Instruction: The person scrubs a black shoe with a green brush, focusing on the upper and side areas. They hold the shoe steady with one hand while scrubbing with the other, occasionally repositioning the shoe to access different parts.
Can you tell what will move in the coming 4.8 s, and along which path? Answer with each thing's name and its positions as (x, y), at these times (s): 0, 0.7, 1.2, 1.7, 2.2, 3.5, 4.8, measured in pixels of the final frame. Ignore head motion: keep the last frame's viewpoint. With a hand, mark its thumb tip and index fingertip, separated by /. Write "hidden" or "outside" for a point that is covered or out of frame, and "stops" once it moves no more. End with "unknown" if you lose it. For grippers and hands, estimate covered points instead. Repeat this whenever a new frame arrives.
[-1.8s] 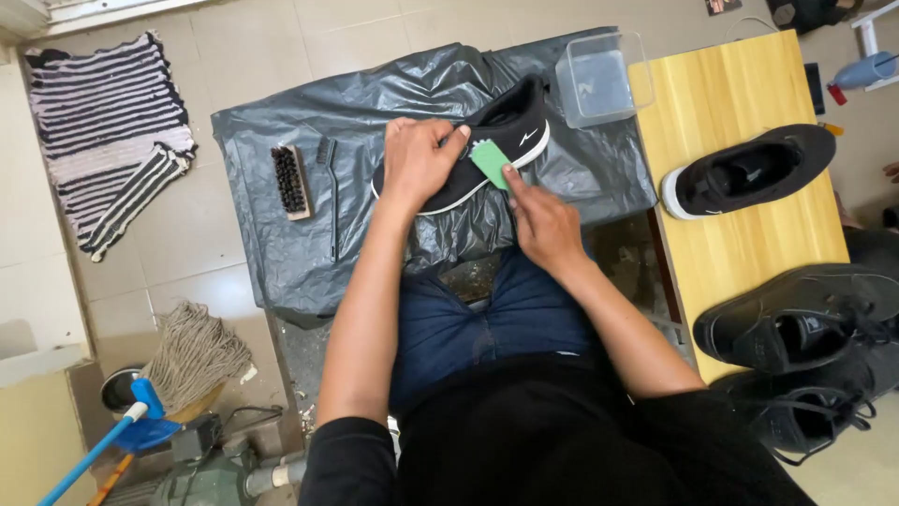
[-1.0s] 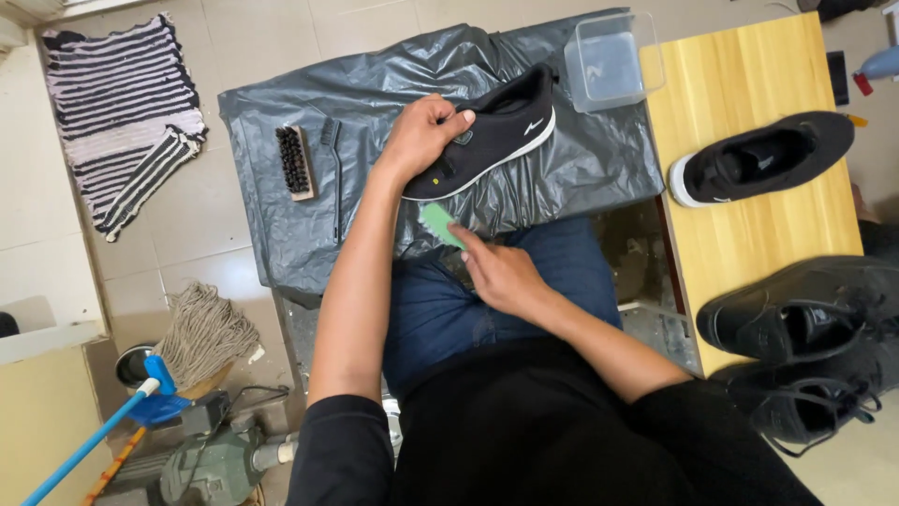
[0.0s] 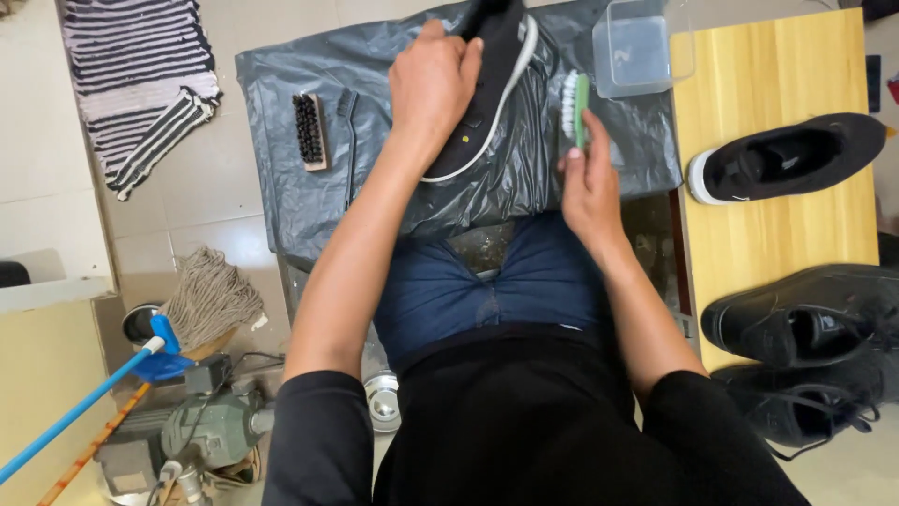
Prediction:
black sneaker with white sole: (479, 82) (459, 77) (443, 66) (444, 75) (444, 72) stops
green scrub brush: (576, 110) (493, 137) (510, 81) (535, 110) (508, 168) (476, 65) (472, 43)
left hand: (479, 42)/(459, 75) (469, 79)/(444, 86) (472, 73)/(441, 76) (468, 75)/(443, 76) (467, 70)/(444, 75) (444, 84)/(438, 89) (441, 85)/(435, 87)
right hand: (575, 152)/(586, 114) (485, 176)/(493, 141) (520, 112)/(516, 75) (544, 144)/(545, 109) (521, 208)/(517, 164) (497, 95)/(479, 58) (496, 74)/(478, 34)

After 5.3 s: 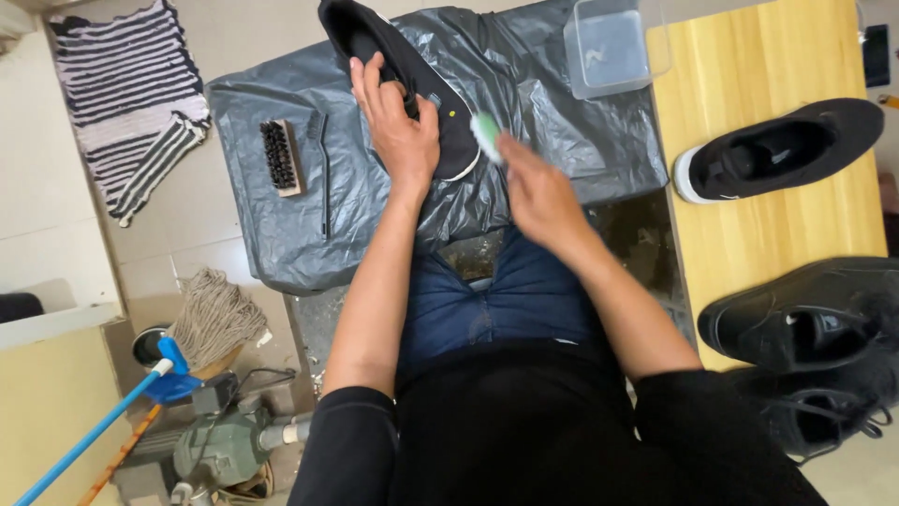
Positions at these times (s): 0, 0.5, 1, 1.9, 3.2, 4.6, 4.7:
green scrub brush: (489, 138) (431, 62) (405, 7) (420, 44) (459, 58) (475, 65) (429, 38)
right hand: (512, 173)/(495, 134) (461, 99)/(436, 64) (440, 43)/outside (446, 69)/(425, 36) (488, 95)/(469, 60) (500, 103)/(484, 66) (461, 72)/(436, 35)

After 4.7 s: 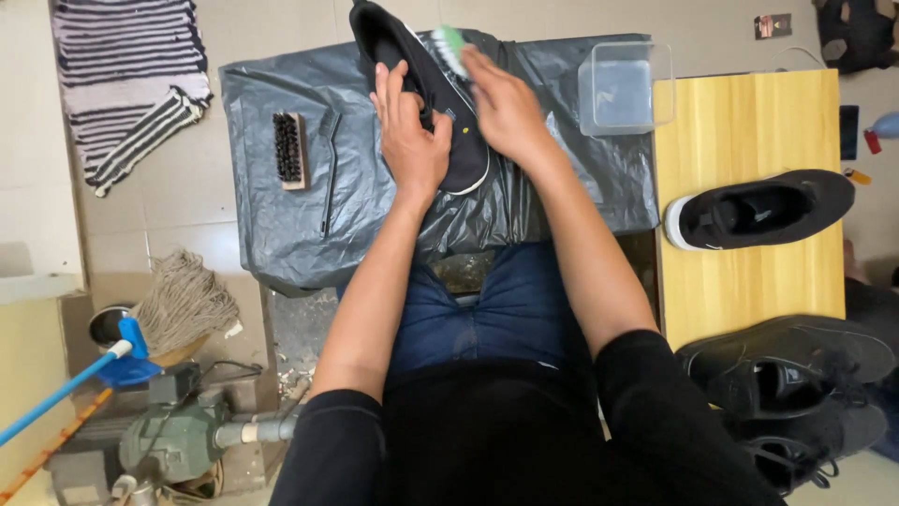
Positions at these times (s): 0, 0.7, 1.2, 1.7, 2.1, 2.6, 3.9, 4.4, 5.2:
black sneaker with white sole: (424, 94) (423, 94) (425, 92) (423, 103) (431, 105) (433, 100) (443, 102) (438, 98) (437, 96)
green scrub brush: (452, 52) (454, 67) (493, 160) (412, 29) (488, 141) (433, 39) (436, 15) (508, 143) (496, 91)
left hand: (433, 117)/(424, 117) (432, 119)/(424, 120) (433, 116)/(425, 118) (436, 124)/(430, 120) (447, 107)/(424, 121) (417, 63)/(389, 26) (414, 75)/(398, 37) (411, 69)/(395, 29) (415, 65)/(404, 40)
right hand: (479, 89)/(460, 50) (481, 108)/(463, 73) (523, 204)/(498, 168) (438, 71)/(419, 32) (521, 175)/(496, 148) (454, 83)/(438, 44) (468, 55)/(442, 15) (543, 181)/(515, 147) (528, 133)/(504, 99)

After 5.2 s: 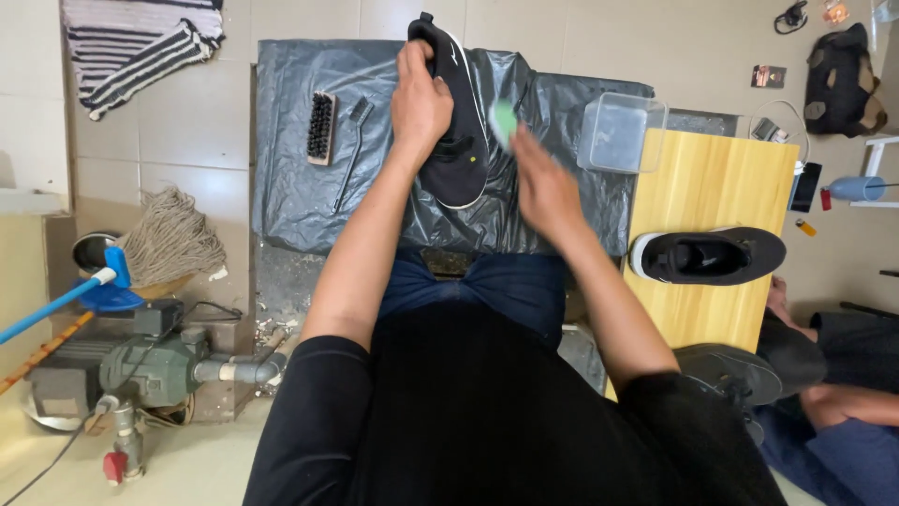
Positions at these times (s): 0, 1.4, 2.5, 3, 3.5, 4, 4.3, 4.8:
black sneaker with white sole: (451, 114) (447, 113) (463, 94) (469, 101) (474, 96) (464, 130) stops
green scrub brush: (504, 125) (491, 193) (412, 99) (500, 167) (543, 111) (489, 86) (479, 114) (474, 75)
left hand: (436, 82)/(431, 59) (455, 55)/(436, 54) (441, 79)/(455, 77) (451, 86)/(464, 78) (456, 90)/(463, 87) (439, 119)/(439, 127) (471, 117)/(451, 110) (450, 121)/(446, 123)
right hand: (525, 167)/(509, 134) (508, 234)/(499, 202) (447, 134)/(422, 110) (534, 215)/(507, 185) (537, 144)/(561, 112) (505, 118)/(502, 90) (489, 156)/(485, 125) (492, 115)/(482, 79)

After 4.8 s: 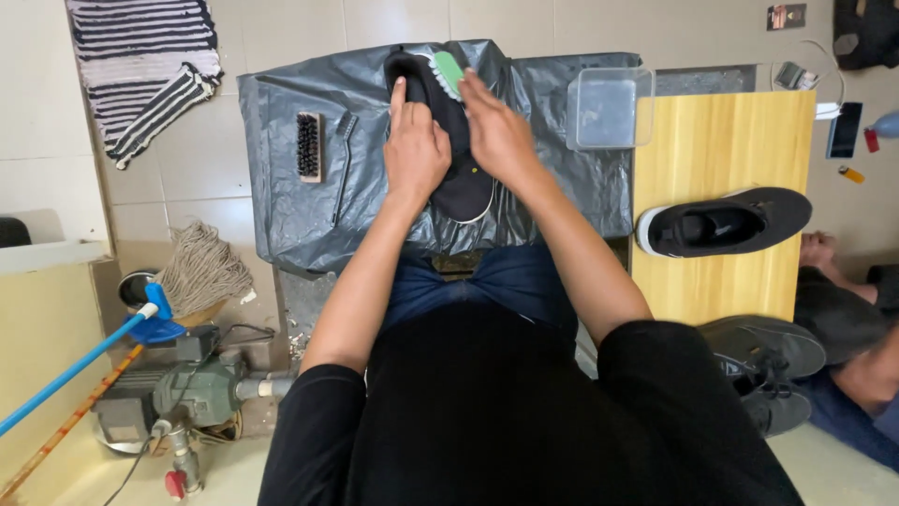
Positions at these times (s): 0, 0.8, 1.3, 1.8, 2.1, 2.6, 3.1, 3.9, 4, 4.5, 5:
green scrub brush: (448, 76) (481, 150) (486, 126) (497, 138) (475, 168) (473, 140) (492, 112) (443, 58) (452, 89) (463, 62) (511, 191)
right hand: (472, 112)/(457, 79) (506, 204)/(487, 163) (523, 174)/(493, 132) (535, 178)/(505, 148) (507, 218)/(482, 184) (505, 193)/(480, 153) (514, 156)/(499, 122) (464, 98)/(451, 61) (469, 138)/(454, 105) (488, 100)/(475, 66) (537, 227)/(518, 197)

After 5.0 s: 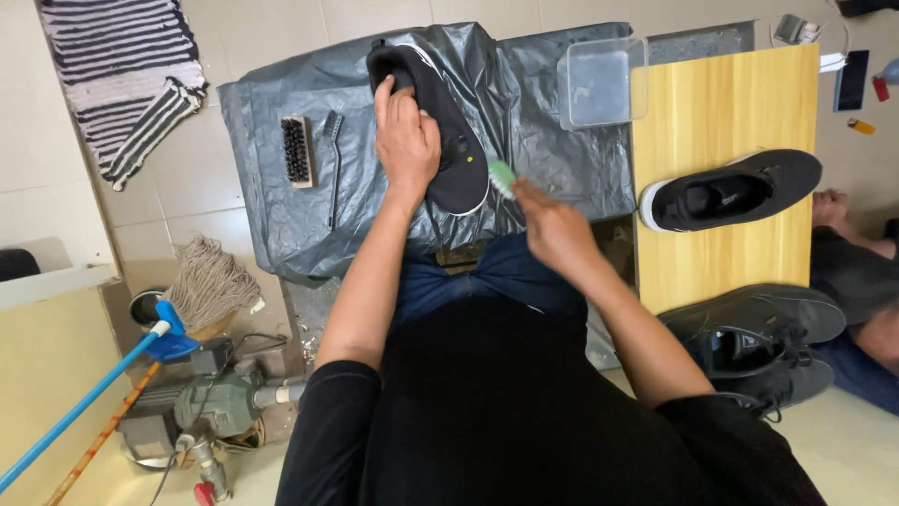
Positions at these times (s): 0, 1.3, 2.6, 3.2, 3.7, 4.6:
green scrub brush: (503, 179) (474, 141) (443, 110) (447, 105) (450, 105) (465, 115)
left hand: (416, 114)/(416, 109) (417, 82)/(408, 84) (409, 83)/(410, 96) (421, 77)/(411, 97) (420, 73)/(408, 96) (440, 82)/(411, 88)
right hand: (533, 214)/(511, 185) (496, 189)/(479, 155) (466, 161)/(445, 125) (468, 152)/(454, 115) (481, 129)/(456, 106) (491, 164)/(472, 123)

